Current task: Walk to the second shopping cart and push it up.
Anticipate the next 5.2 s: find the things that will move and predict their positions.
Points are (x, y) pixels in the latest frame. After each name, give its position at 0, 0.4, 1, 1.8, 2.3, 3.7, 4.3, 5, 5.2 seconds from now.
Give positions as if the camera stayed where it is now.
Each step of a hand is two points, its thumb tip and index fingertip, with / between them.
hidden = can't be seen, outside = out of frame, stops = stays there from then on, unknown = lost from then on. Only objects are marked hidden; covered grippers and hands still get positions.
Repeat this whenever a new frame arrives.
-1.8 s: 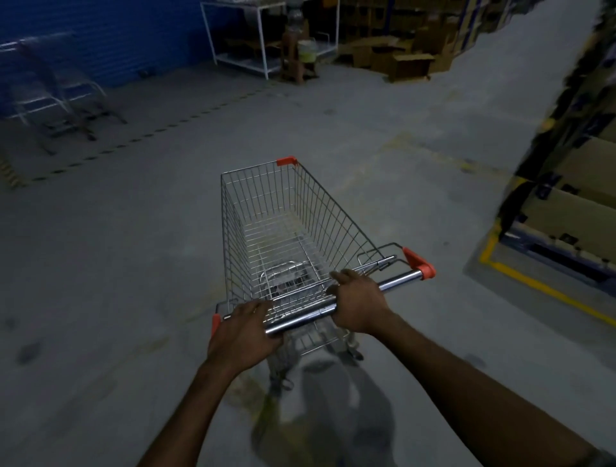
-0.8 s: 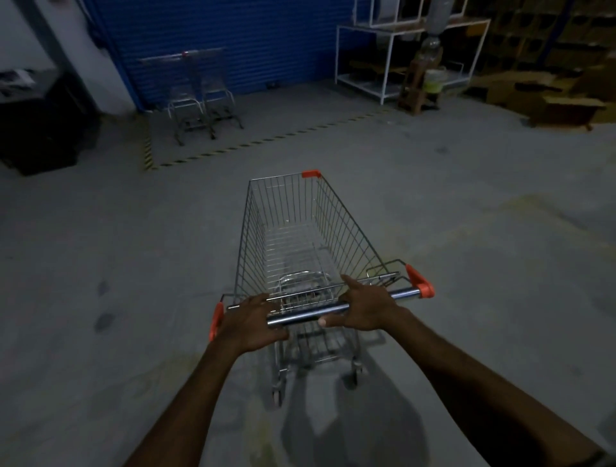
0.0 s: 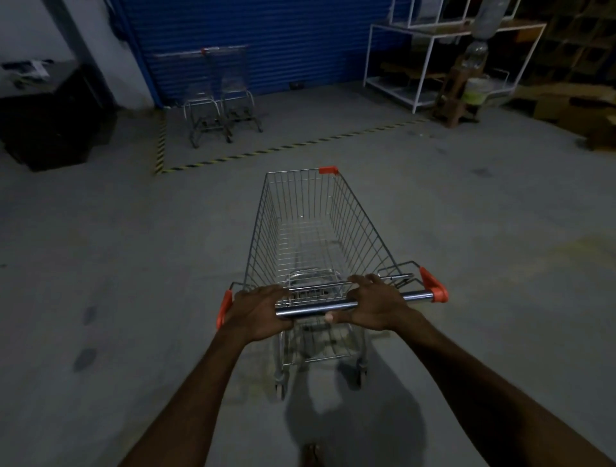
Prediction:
wire shopping cart with one red front corner: (313, 250) (311, 178) (320, 120) (305, 78) (308, 64) (302, 41) (296, 37) (273, 33) (269, 33)
left hand: (295, 322)/(292, 288) (300, 240)/(293, 219) (311, 167)/(305, 156) (296, 114)/(292, 109) (300, 93)/(297, 87) (297, 62)/(295, 59) (289, 57)/(287, 54) (265, 53)/(265, 51) (257, 55)/(259, 52)
right hand: (328, 317)/(343, 295) (324, 238)/(339, 236) (327, 164)/(337, 167) (309, 109)/(315, 113) (311, 93)/(316, 90) (310, 63)/(309, 59) (302, 57)/(300, 54) (278, 53)/(277, 49) (275, 53)/(274, 48)

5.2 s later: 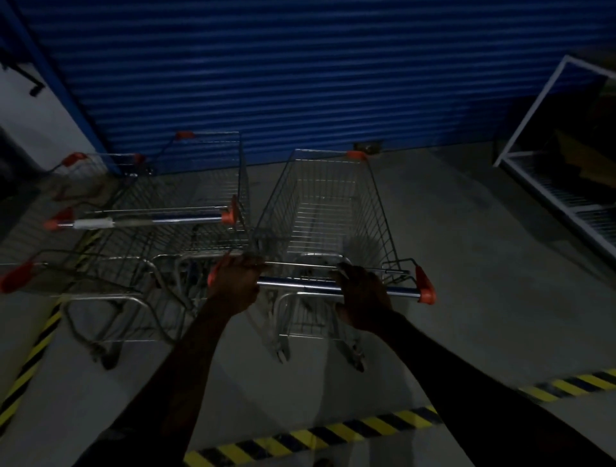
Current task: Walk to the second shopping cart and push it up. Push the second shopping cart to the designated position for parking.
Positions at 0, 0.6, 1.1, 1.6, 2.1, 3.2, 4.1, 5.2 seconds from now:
wire shopping cart with one red front corner: (321, 231) (326, 210) (347, 274) (347, 274) hidden hidden hidden hidden
left hand: (253, 293)/(266, 268) (322, 280)/(327, 252) (495, 388)/(512, 360) outside outside unknown
right hand: (337, 309)/(332, 272) (373, 326)/(370, 302) (578, 465)/(574, 431) outside unknown

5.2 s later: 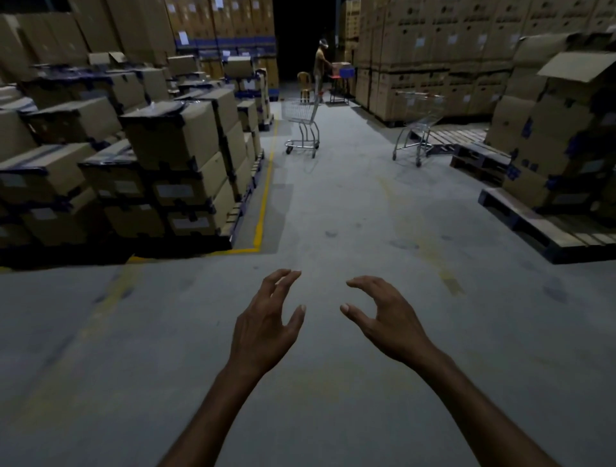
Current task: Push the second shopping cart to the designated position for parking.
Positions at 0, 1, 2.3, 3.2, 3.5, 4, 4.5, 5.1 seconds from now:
left hand: (304, 305)/(297, 268) (330, 179)/(330, 166) (355, 120)/(355, 112) (375, 107)/(371, 110) (376, 103)/(372, 108) (380, 91)/(379, 98) (393, 85)/(391, 89) (401, 85)/(401, 84)
right hand: (344, 303)/(349, 282) (347, 174)/(352, 168) (367, 120)/(372, 111) (381, 107)/(383, 109) (382, 102)/(382, 107) (388, 92)/(385, 97) (399, 86)/(398, 91) (405, 84)/(405, 86)

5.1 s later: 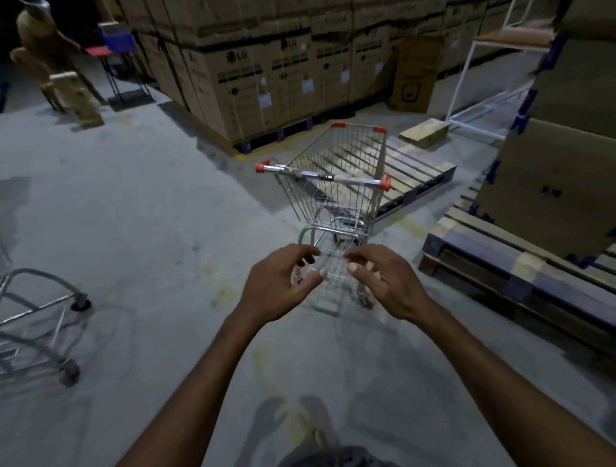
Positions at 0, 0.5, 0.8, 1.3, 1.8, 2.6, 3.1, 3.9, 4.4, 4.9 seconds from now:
wire shopping cart with two red front corners: (337, 193) (337, 193) (335, 142) (327, 145) (314, 148) (291, 186) (270, 214) (246, 322) outside outside
left hand: (324, 263)/(318, 249) (318, 181)/(314, 165) (318, 169)/(313, 150) (312, 183)/(317, 171) (302, 188)/(304, 187) (266, 241)/(277, 234) (226, 268)/(238, 266) (186, 355)/(205, 342) outside/(191, 465) outside
right hand: (352, 255)/(346, 251) (330, 177)/(333, 165) (327, 169)/(331, 152) (326, 182)/(332, 169) (308, 189)/(326, 187) (277, 242)/(294, 243) (235, 278)/(253, 279) (148, 363)/(180, 411) outside outside

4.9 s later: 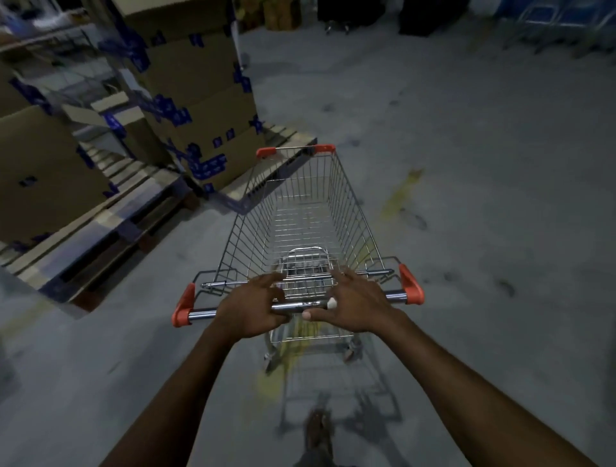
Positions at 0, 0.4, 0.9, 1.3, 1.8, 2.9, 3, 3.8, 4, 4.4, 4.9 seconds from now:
wire shopping cart with two red front corners: (302, 231) (329, 192) (380, 157) (425, 130) (464, 104) (539, 58) (551, 53) (590, 28) (598, 26) outside outside
left hand: (291, 316)/(285, 302) (320, 262)/(325, 231) (354, 210)/(360, 189) (398, 177)/(401, 164) (439, 140)/(435, 137) (509, 88)/(517, 81) (518, 80)/(524, 77) (566, 57)/(573, 51) (572, 53)/(576, 47) (596, 40)/(598, 35) outside
right hand: (302, 314)/(322, 299) (330, 256)/(350, 253) (372, 205)/(379, 194) (425, 169)/(426, 170) (458, 135)/(466, 142) (525, 75)/(534, 89) (533, 69)/(540, 86) (579, 49)/(589, 53) (591, 55)/(597, 55) outside outside

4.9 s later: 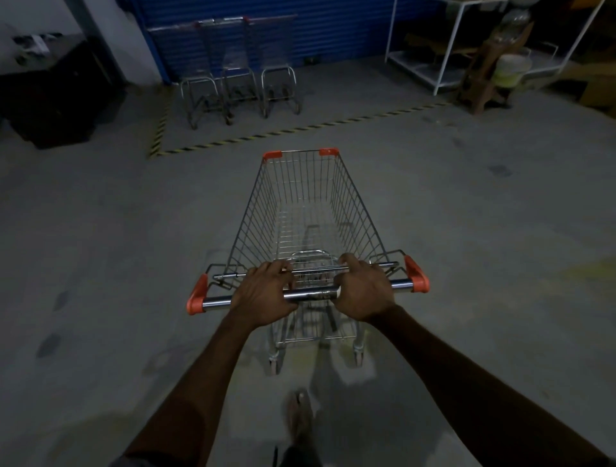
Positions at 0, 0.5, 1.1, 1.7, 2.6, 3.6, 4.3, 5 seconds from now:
wire shopping cart with two red front corners: (308, 231) (306, 150) (325, 103) (335, 74) (343, 42) (343, 20) (333, 12) (316, 8)
left hand: (296, 304)/(291, 289) (300, 200)/(299, 194) (320, 137)/(320, 131) (331, 98)/(327, 92) (338, 61)/(337, 56) (344, 33)/(343, 30) (334, 25)/(330, 23) (315, 20)/(313, 18)
right hand: (336, 297)/(345, 289) (333, 194)/(339, 196) (345, 134)/(348, 136) (348, 106)/(352, 105) (351, 58)/(354, 61) (356, 37)/(356, 38) (343, 22)/(343, 25) (324, 18)/(325, 20)

